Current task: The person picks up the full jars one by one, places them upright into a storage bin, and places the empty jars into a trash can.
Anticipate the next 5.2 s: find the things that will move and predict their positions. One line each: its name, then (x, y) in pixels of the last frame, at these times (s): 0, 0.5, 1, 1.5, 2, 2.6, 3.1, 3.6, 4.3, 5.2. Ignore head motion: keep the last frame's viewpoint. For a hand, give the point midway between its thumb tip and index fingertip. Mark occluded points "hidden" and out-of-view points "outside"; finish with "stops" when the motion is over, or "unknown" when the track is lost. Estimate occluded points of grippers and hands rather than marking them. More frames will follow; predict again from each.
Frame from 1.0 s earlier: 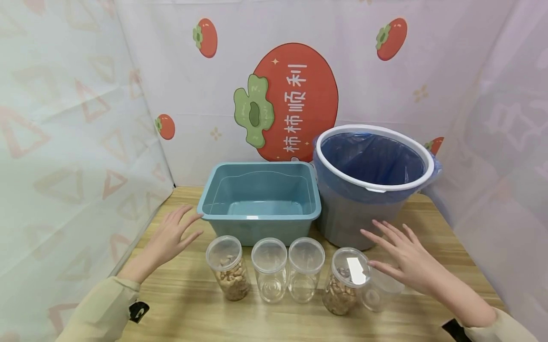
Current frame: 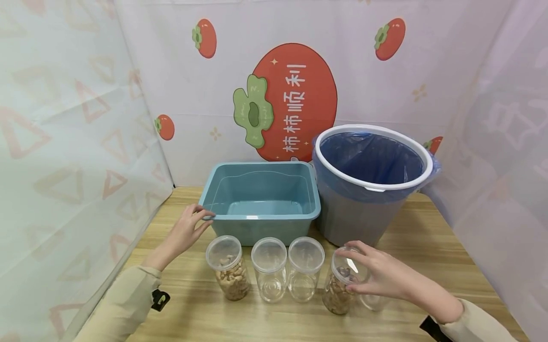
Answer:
clear jar of dark nuts: (344, 281) (345, 267) (348, 241) (344, 208) (319, 182) (291, 172) (286, 184) (289, 192) (289, 198) (291, 199)
right hand: (341, 273) (348, 251) (346, 221) (343, 183) (316, 151) (281, 145) (276, 162) (280, 176) (282, 187) (283, 187)

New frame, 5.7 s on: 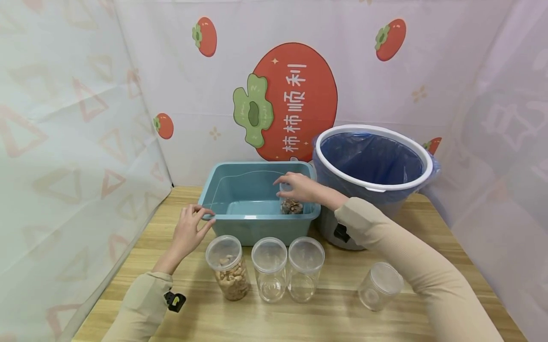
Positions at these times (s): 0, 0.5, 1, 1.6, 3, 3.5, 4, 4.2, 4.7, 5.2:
clear jar of light nuts: (229, 269) (229, 269) (229, 269) (229, 269) (228, 265) (230, 247) (232, 229) (234, 220) (241, 198) (248, 177)
right hand: (275, 191) (259, 211) (237, 235) (218, 247) (217, 244) (222, 223) (227, 201) (230, 190) (240, 165) (251, 145)

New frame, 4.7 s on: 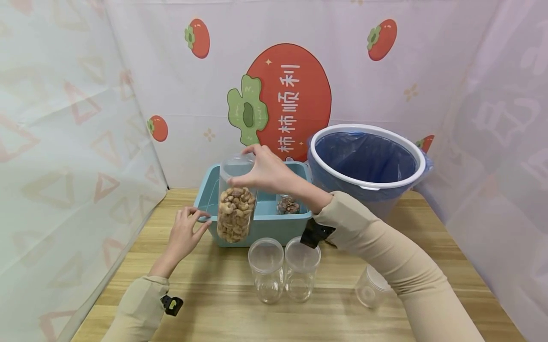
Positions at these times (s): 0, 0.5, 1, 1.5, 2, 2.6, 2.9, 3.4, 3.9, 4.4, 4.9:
clear jar of light nuts: (236, 199) (243, 179) (251, 178) (256, 188) (257, 196) (258, 202) stops
left hand: (209, 222) (209, 222) (208, 222) (208, 222) (209, 223) (209, 223) (209, 223) (209, 222) (208, 223) (221, 231) (247, 248)
right hand: (235, 167) (246, 146) (251, 151) (252, 166) (251, 180) (251, 192) (252, 196) (254, 192) (252, 192) (274, 196) (317, 186)

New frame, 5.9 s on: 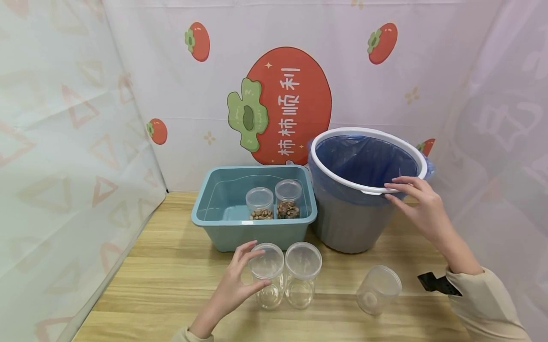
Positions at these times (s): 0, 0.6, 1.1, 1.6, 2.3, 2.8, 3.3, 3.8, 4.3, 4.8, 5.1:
empty clear lidded jar: (268, 276) (265, 274) (258, 261) (247, 229) (264, 185) (275, 144) (296, 122) (323, 134) (332, 148) (336, 153) (339, 170)
left hand: (268, 270) (267, 267) (257, 249) (244, 219) (253, 169) (257, 124) (277, 103) (314, 114) (325, 135) (330, 143) (326, 154)

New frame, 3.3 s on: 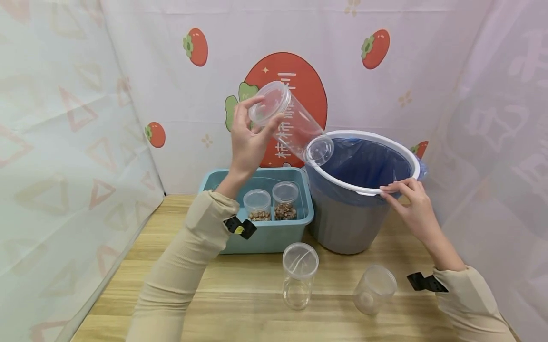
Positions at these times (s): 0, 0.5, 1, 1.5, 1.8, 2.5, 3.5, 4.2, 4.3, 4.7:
empty clear lidded jar: (292, 124) (319, 135) (328, 149) (332, 155) (335, 171) hidden hidden hidden hidden hidden
left hand: (274, 106) (309, 116) (320, 137) (326, 145) (322, 156) (309, 200) (306, 251) (307, 265) (308, 266) (310, 268)

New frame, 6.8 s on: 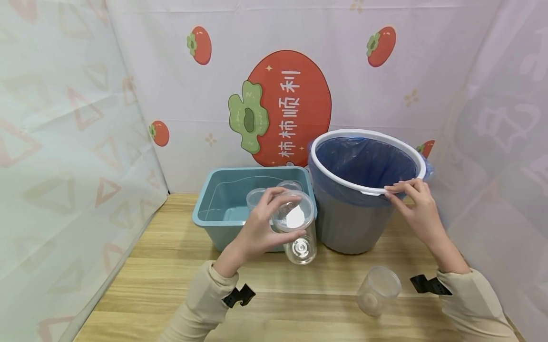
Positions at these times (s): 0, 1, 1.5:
empty clear lidded jar: (295, 227) (298, 175) (305, 145)
left hand: (302, 219) (302, 163) (302, 125)

